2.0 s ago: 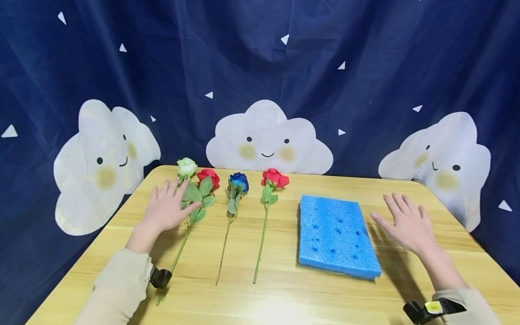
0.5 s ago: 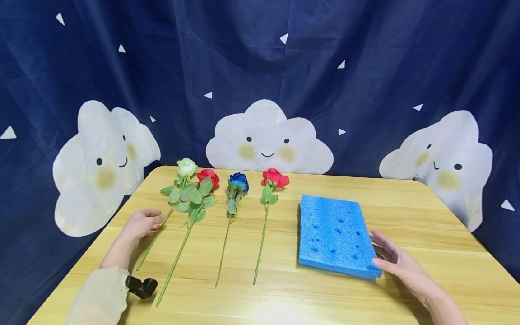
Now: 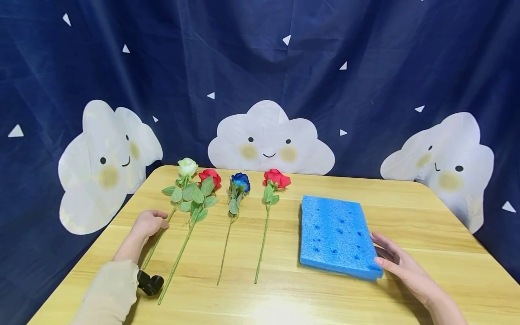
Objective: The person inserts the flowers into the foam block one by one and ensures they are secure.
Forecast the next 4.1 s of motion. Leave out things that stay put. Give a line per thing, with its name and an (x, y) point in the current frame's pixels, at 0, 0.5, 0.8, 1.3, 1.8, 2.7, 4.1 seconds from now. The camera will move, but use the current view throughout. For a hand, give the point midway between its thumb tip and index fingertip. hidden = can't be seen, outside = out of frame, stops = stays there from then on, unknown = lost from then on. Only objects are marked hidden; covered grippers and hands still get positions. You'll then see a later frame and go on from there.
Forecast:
pale green-white rose: (177, 201) (181, 203) (171, 201) (169, 190) (195, 174) (282, 159) (363, 144)
left hand: (164, 222) (165, 226) (163, 223) (166, 212) (192, 199) (275, 188) (357, 176)

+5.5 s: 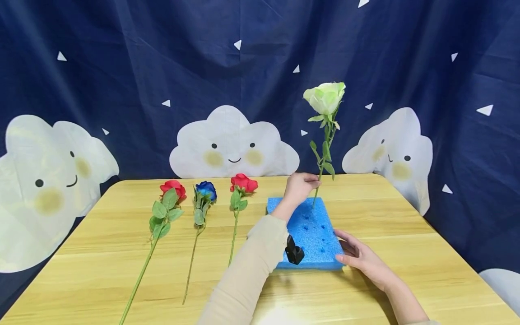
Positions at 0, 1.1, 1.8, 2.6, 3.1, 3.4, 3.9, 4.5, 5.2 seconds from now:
red rose with large leaves: (158, 234) (158, 234) (158, 234) (158, 234) (158, 234) (158, 234) (158, 237) (167, 232) (169, 210)
left hand: (320, 181) (319, 190) (274, 176) (176, 195) (147, 231) (147, 241) (152, 249) (157, 254) (162, 237)

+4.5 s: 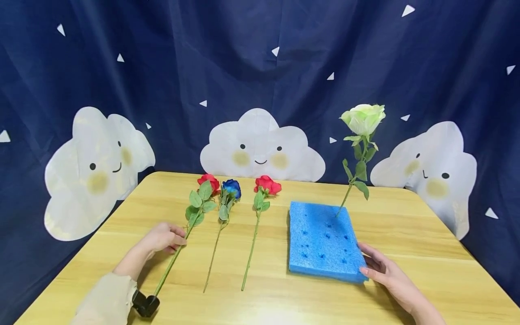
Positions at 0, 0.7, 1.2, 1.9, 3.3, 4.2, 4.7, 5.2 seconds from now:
red rose with large leaves: (193, 223) (198, 202) (212, 182) (240, 170) (304, 147) (316, 150) (318, 154) (318, 159)
left hand: (183, 242) (189, 227) (205, 208) (234, 195) (301, 173) (312, 173) (313, 177) (313, 183)

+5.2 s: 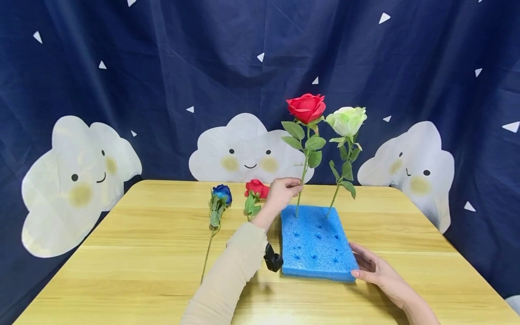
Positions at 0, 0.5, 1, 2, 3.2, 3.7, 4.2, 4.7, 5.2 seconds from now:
left hand: (302, 185) (302, 189) (302, 190) (286, 188) (243, 206) (231, 218) (212, 225) (209, 233) (211, 240)

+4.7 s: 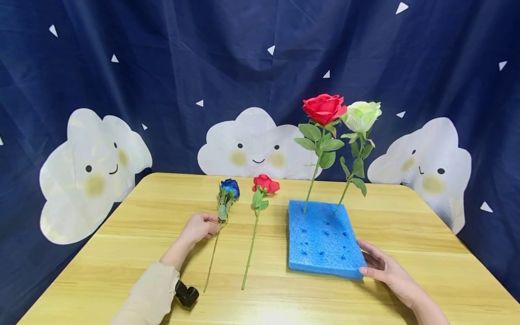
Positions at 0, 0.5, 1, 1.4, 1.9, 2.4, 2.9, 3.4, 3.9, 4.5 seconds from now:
blue rose: (221, 226) (222, 225) (227, 225) (227, 225) (228, 225) (232, 210) (241, 196) (259, 197) (295, 196) (334, 196)
left hand: (217, 226) (219, 233) (221, 231) (222, 234) (225, 231) (230, 220) (241, 208) (259, 208) (294, 207) (334, 204)

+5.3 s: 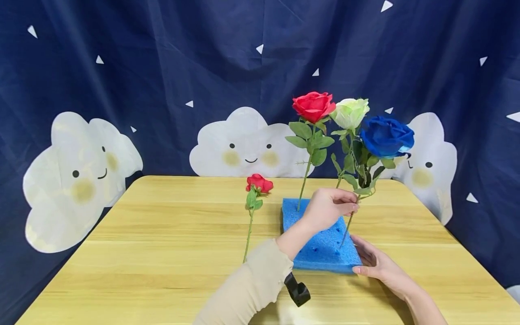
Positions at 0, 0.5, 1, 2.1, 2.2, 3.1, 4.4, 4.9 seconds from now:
blue rose: (358, 197) (359, 196) (357, 195) (356, 203) (356, 202) (357, 202) (355, 209) (356, 209)
left hand: (359, 205) (360, 204) (358, 202) (357, 210) (356, 210) (355, 214) (353, 222) (334, 216)

